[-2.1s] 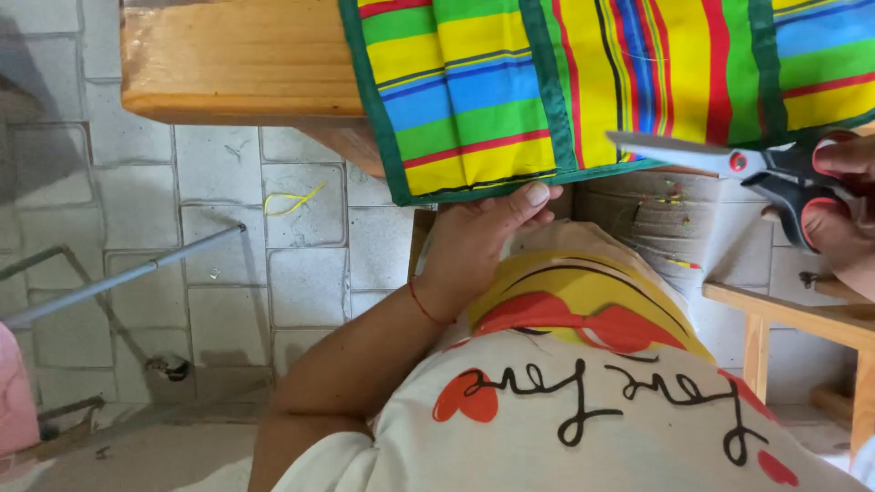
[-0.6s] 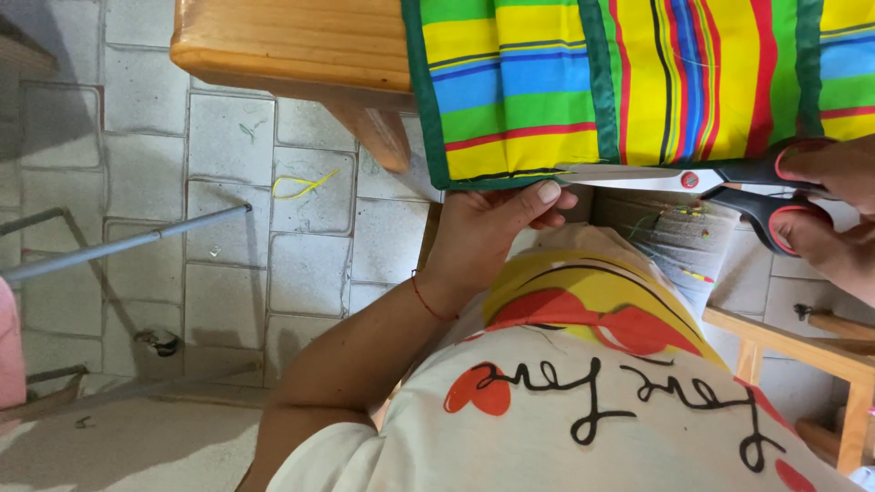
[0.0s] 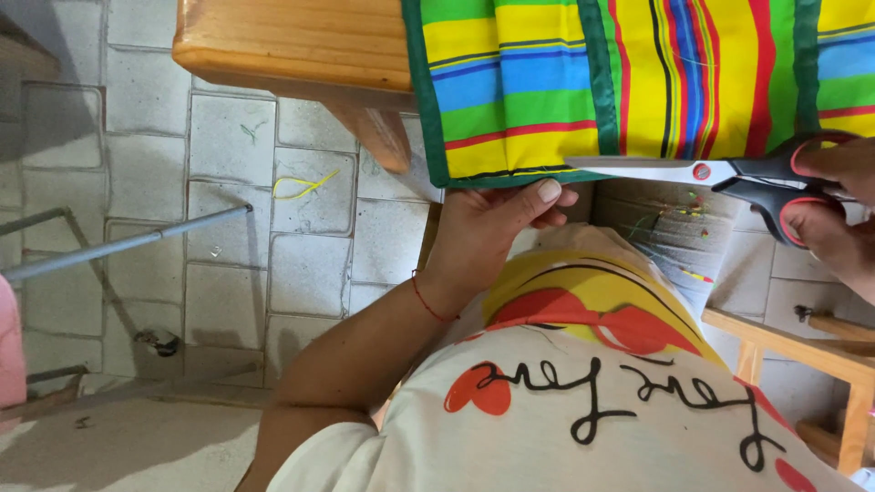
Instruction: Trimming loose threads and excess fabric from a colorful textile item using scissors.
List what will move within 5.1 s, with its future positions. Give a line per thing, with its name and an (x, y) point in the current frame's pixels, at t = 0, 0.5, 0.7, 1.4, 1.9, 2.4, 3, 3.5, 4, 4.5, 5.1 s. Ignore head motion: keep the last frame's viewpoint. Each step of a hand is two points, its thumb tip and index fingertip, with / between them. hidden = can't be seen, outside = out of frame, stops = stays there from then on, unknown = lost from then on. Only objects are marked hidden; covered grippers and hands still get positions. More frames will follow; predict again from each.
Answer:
black and red scissors: (701, 172) (694, 173) (693, 172) (693, 166) (826, 100) outside (738, 183) (697, 182) (728, 153) (729, 182) (733, 171)
left hand: (553, 186)/(559, 174) (536, 185)/(539, 168) (541, 187)/(542, 167) (541, 187)/(542, 168) (586, 191)/(598, 177) (541, 268)/(516, 270) (555, 176)/(569, 170) (559, 179)/(571, 182) (565, 182)/(574, 175) (582, 181)/(589, 176) (587, 184)/(592, 181)
right hand: (799, 211)/(793, 166) (790, 215)/(787, 144) (801, 208)/(795, 140) (795, 201)/(791, 140) (812, 180)/(820, 127) (863, 57)/outside (830, 238)/(838, 169) (783, 224)/(789, 168) (805, 202)/(816, 173) (825, 227)/(829, 165) (834, 209)/(839, 156)

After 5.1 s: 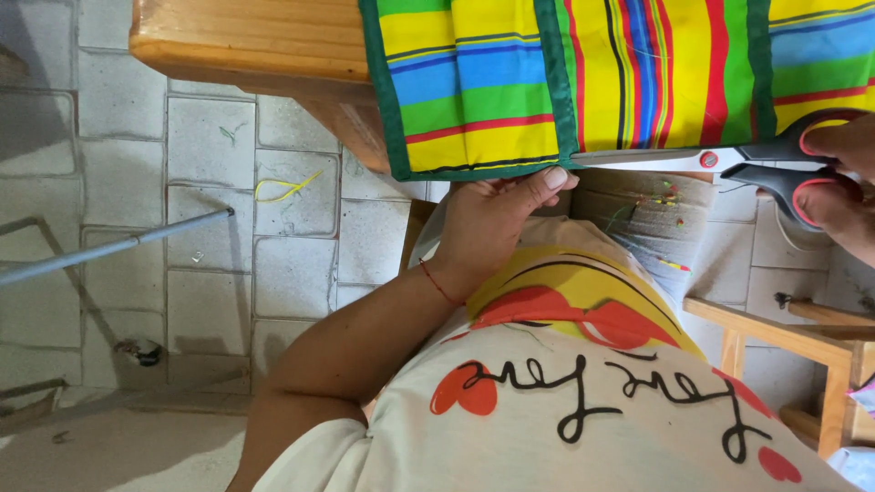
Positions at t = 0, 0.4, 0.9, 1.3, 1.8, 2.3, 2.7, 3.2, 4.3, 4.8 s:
black and red scissors: (708, 160) (707, 163) (705, 167) (692, 148) (684, 150) (692, 151) (701, 157) (679, 164) (743, 182) (732, 177)
colorful striped textile with green trim: (634, 72) (630, 73) (627, 72) (628, 67) (630, 70) (628, 71) (625, 70) (629, 72) (536, 69) (534, 67)
left hand: (559, 174)/(565, 171) (555, 171)/(562, 162) (563, 169)/(560, 165) (554, 172)/(559, 165) (557, 171)/(564, 170) (553, 172)/(561, 175) (532, 171)/(535, 168) (531, 170)/(537, 162) (585, 154)/(595, 140) (581, 153)/(593, 149)

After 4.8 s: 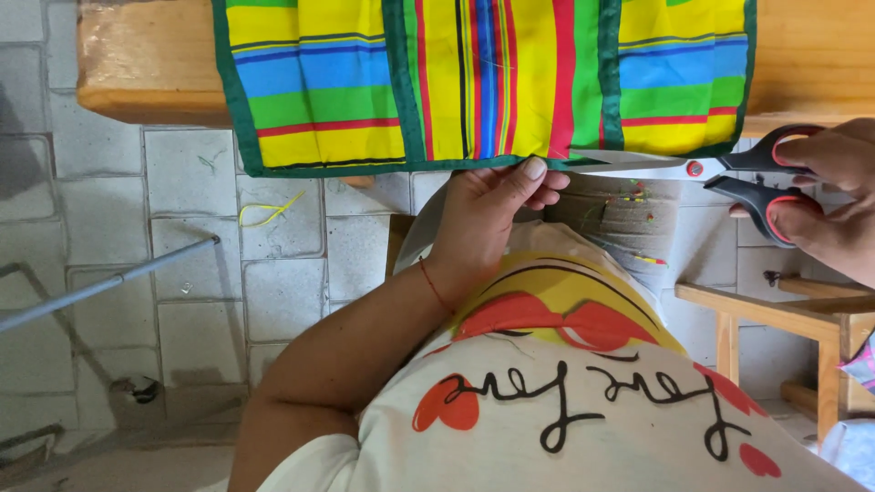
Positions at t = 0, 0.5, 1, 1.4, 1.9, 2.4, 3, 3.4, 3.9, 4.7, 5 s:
black and red scissors: (694, 168) (687, 169) (668, 167) (679, 164) (681, 162) (719, 131) (667, 180) (663, 186) (650, 178) (652, 167) (771, 103)
colorful striped textile with green trim: (495, 77) (493, 77) (494, 77) (493, 76) (492, 77) (409, 76) (418, 76) (422, 77) (427, 78) (425, 80) (408, 78)
left hand: (538, 162)/(552, 156) (536, 164)/(550, 159) (536, 170)/(550, 160) (535, 170)/(548, 162) (534, 169)/(547, 162) (477, 163)/(501, 165) (512, 171)/(523, 161) (518, 176)/(525, 169) (527, 181)/(538, 171) (524, 177)/(535, 172) (507, 173)/(516, 160)
right hand: (776, 205)/(784, 150) (775, 203)/(778, 151) (754, 193)/(755, 147) (770, 191)/(768, 144) (774, 190)/(770, 148) (786, 200)/(795, 132) (752, 216)/(748, 168) (749, 225)/(746, 171) (734, 213)/(731, 167) (738, 200)/(741, 165) (741, 197)/(794, 135)

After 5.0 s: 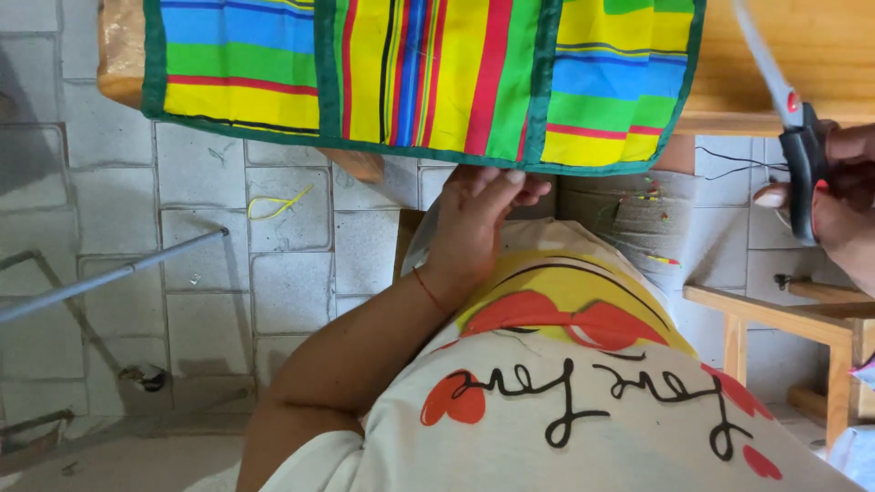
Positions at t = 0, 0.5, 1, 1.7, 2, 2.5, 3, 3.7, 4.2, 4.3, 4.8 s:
black and red scissors: (793, 104) (684, 200) (675, 196) (674, 184) (678, 178) (679, 176) (789, 126) (668, 192) (655, 183) (653, 186) (662, 179)
colorful striped textile with green trim: (425, 72) (425, 72) (428, 72) (427, 72) (428, 72) (430, 72) (414, 72) (332, 51) (337, 55) stops
left hand: (522, 170)/(531, 157) (543, 177)/(549, 183) (548, 177)/(555, 173) (548, 178)/(556, 173) (549, 176)/(557, 174) (551, 175)/(559, 175) (527, 171)/(533, 167) (526, 174)/(526, 157) (531, 177)/(532, 159) (532, 176)/(536, 163) (536, 178)/(540, 164)
right hand: (759, 198)/(816, 136) (765, 245)/(769, 195) (755, 241)/(757, 192) (759, 225)/(762, 176) (767, 215)/(767, 171) (768, 211)/(770, 170) (800, 214)/(819, 158) (744, 229)/(752, 182) (737, 218)/(737, 178) (738, 215)/(736, 177) (747, 211)/(747, 178)

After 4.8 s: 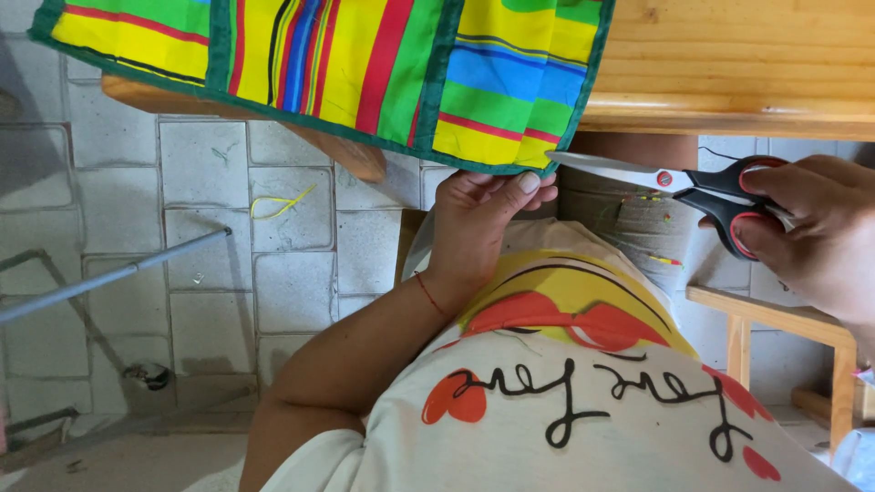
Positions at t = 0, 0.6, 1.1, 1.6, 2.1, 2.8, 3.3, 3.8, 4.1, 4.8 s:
black and red scissors: (664, 179) (671, 195) (650, 191) (654, 187) (731, 127) (688, 172) (685, 171) (735, 176) (679, 200) (626, 196)
colorful striped textile with green trim: (339, 57) (338, 59) (342, 64) (350, 67) (341, 62) (340, 53) (343, 49) (349, 33) outside outside
left hand: (535, 179)/(540, 164) (514, 173)/(520, 164) (509, 175)/(512, 173) (518, 179)/(527, 171) (548, 168)/(563, 163) (559, 160)/(577, 151) (554, 160)/(570, 152) (572, 214)/(567, 224) (579, 97)/outside (603, 17)/(598, 42)
right hand: (750, 212)/(750, 179) (755, 223)/(747, 187) (736, 218)/(727, 188) (738, 218)/(732, 181) (782, 206)/(802, 154) (765, 220)/(768, 189) (775, 218)/(772, 184) (732, 272)/(706, 234) (706, 287)/(642, 269) (709, 266)/(615, 297)

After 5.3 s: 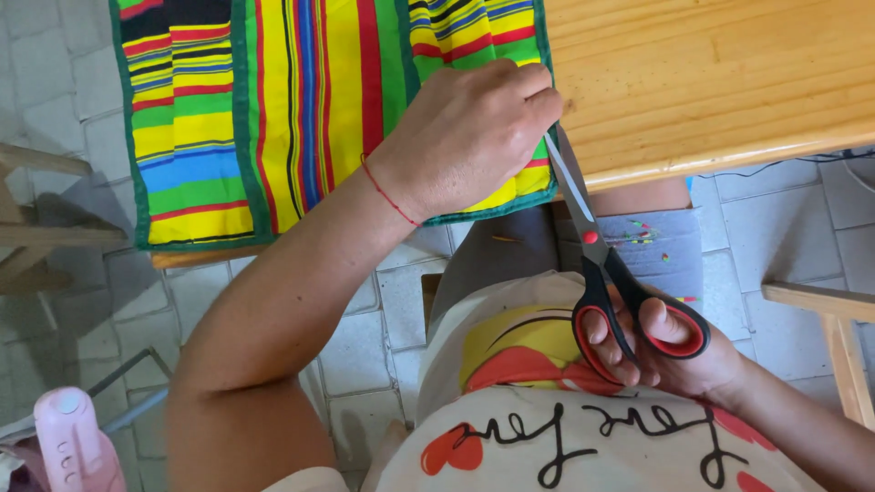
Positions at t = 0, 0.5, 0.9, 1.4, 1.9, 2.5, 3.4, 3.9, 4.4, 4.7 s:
black and red scissors: (591, 238) (586, 241) (639, 257) (615, 282) (600, 275) (598, 276) (601, 288) (585, 274) stops
left hand: (525, 109)/(534, 123) (520, 123)/(535, 127) (532, 162)/(540, 145) (534, 145)/(529, 171) (534, 154)/(528, 174) (527, 153)/(525, 174) stops
right hand: (658, 314)/(596, 334) (646, 318)/(591, 337) (712, 344)/(624, 365) (699, 355)/(629, 391) (681, 354)/(619, 378) (671, 362)/(612, 379) (675, 374)/(615, 389) (645, 359)/(584, 377) stops

